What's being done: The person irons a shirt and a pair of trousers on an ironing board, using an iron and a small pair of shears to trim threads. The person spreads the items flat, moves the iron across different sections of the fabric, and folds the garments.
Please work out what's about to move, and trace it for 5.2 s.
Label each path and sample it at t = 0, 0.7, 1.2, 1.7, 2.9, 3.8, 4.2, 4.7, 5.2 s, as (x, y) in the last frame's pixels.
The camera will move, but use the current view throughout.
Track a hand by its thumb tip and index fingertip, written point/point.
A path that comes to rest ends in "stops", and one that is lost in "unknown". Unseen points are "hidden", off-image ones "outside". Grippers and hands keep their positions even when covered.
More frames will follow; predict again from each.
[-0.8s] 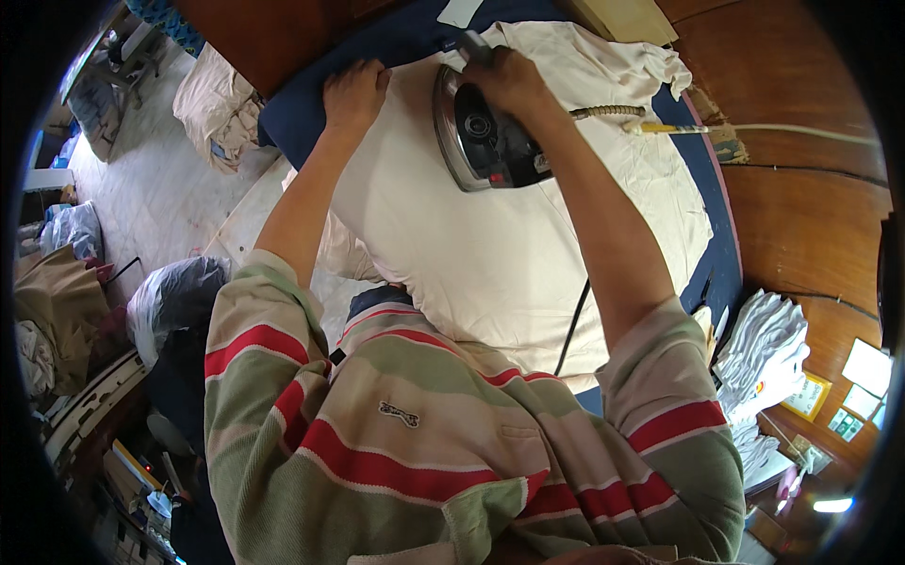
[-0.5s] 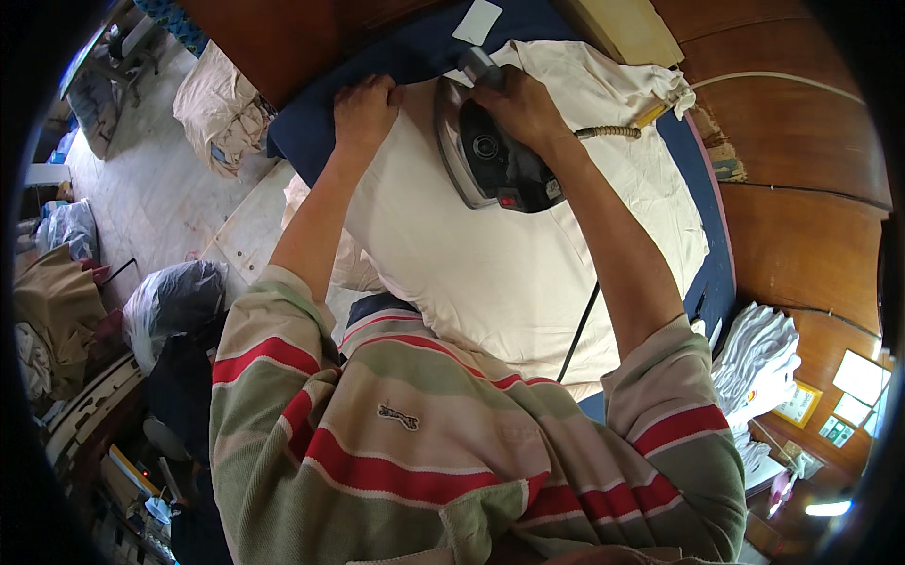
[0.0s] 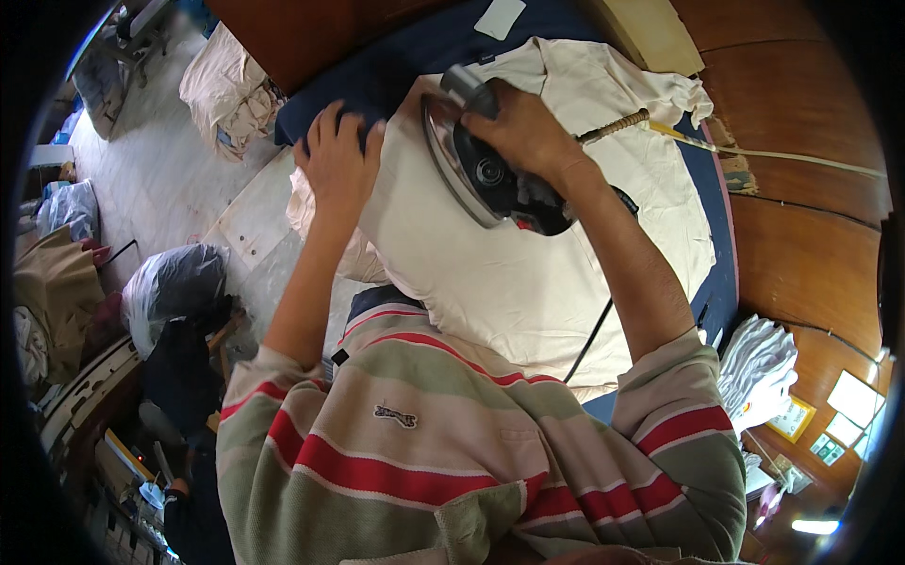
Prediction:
black and silver steam iron: (495, 167) (497, 160) (500, 161) (485, 144) (521, 319) (674, 318) (649, 185) (623, 135) (603, 98)
left hand: (375, 126)/(360, 128) (369, 116)/(360, 107) (411, 83)/(407, 76) (352, 157)/(339, 155) (417, 187)/(412, 159) (425, 85)/(415, 57) (566, 49)/(558, 31) (555, 43)/(544, 28) (540, 28)/(536, 24)
right hand: (455, 116)/(487, 109) (467, 111)/(490, 100) (475, 117)/(494, 101) (442, 96)/(470, 86) (509, 287)/(524, 262) (688, 289)/(698, 290) (653, 147)/(661, 150) (621, 90)/(632, 95) (590, 51)/(598, 49)

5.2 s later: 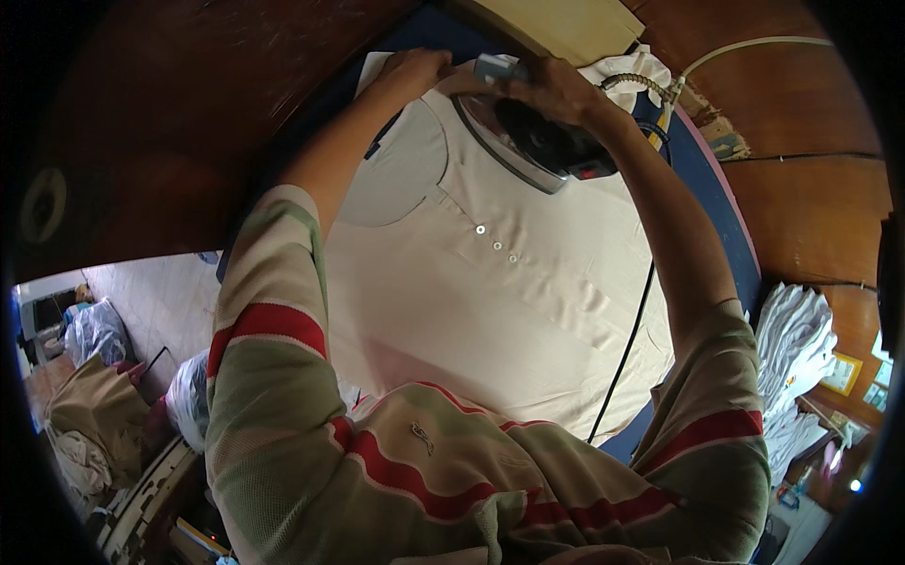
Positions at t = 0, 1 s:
black and silver steam iron: (530, 133) (440, 147)
left hand: (446, 68)/(441, 63) (325, 198)/(318, 195)
right hand: (495, 84)/(510, 72) (400, 156)/(402, 131)

